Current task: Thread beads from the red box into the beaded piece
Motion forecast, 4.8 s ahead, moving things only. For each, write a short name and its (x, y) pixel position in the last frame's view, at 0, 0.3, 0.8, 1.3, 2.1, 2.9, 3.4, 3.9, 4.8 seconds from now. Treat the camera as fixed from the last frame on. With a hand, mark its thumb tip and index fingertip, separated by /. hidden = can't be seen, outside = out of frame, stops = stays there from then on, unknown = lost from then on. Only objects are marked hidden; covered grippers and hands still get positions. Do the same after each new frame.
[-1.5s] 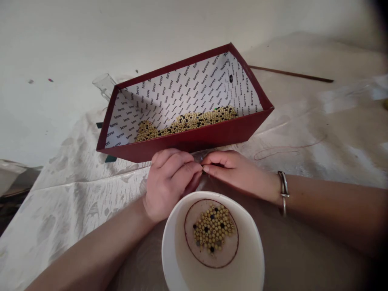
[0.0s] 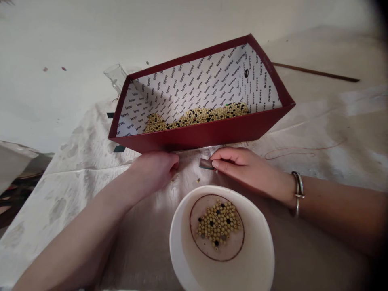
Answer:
small dark metal blade: (206, 164) (206, 165) (207, 164) (210, 156) (209, 159) (210, 162) (209, 160) (211, 160) (209, 164)
left hand: (173, 169)/(172, 172) (170, 172)/(166, 175) (177, 178)/(178, 181) (194, 166)/(197, 163) (190, 178)/(181, 181) (204, 167)/(211, 158) (207, 164)/(207, 157) (208, 166)/(209, 164) (203, 164)/(204, 163)

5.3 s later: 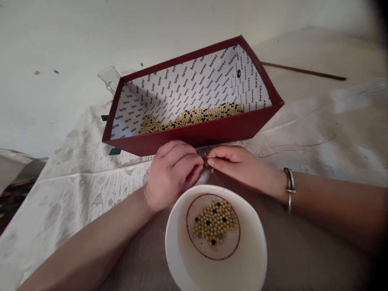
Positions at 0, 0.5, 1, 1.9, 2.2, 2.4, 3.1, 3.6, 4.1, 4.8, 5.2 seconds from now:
left hand: (199, 168)/(202, 164) (202, 168)/(204, 164) (199, 166)/(200, 163) (200, 167)/(204, 163) (199, 167)/(202, 164) (194, 164)/(196, 161) (206, 217)/(203, 231) (188, 187)/(191, 192) (132, 112)/(139, 113) (176, 139)/(177, 139) (176, 130)/(172, 136)

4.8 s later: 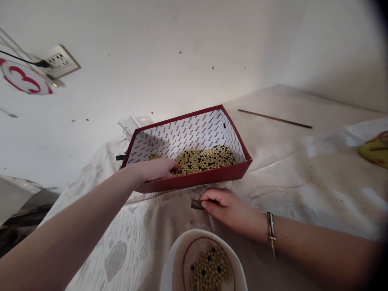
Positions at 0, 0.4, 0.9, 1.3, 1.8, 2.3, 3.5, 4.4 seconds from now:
small dark metal blade: (197, 205) (198, 200) (206, 189) (205, 190) (204, 191) stops
left hand: (178, 181)/(179, 179) (177, 173)/(175, 176) (167, 154)/(167, 158) (121, 155)/(119, 159) (183, 203)/(184, 201) (185, 204)/(189, 198) (171, 197)/(175, 192) (165, 230)/(166, 231)
right hand: (204, 203)/(202, 212) (206, 199)/(204, 207) (211, 188)/(208, 193) (211, 189)/(208, 196) (210, 191)/(207, 197) stops

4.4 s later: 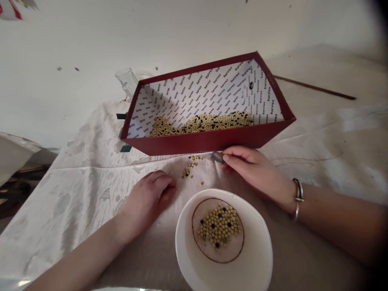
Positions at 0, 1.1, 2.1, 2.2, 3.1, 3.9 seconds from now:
small dark metal blade: (218, 157) (203, 158) (204, 168) stops
left hand: (172, 189)/(173, 190) (198, 169)/(199, 164) (197, 172)/(200, 168) stops
right hand: (224, 156)/(219, 161) (204, 159)/(200, 162) (207, 168)/(204, 174) stops

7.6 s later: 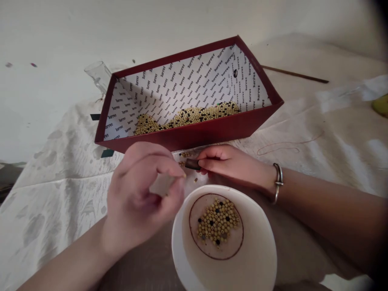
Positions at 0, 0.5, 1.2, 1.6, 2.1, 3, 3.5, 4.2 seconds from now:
left hand: (181, 177)/(182, 176) (179, 168)/(178, 168) (181, 167)/(181, 163) (189, 171)/(194, 165) (188, 169)/(189, 167) (185, 167)/(186, 167) (188, 168)/(189, 167) (189, 170)/(192, 167)

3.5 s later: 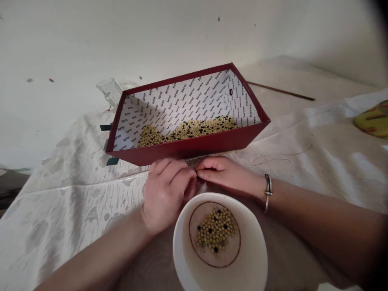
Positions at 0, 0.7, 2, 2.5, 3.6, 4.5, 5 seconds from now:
left hand: (188, 177)/(190, 176) (190, 179)/(192, 176) (185, 176)/(188, 176) (189, 179)/(192, 173) (191, 179)/(195, 177) (174, 171)/(177, 169) (179, 181)/(175, 181)

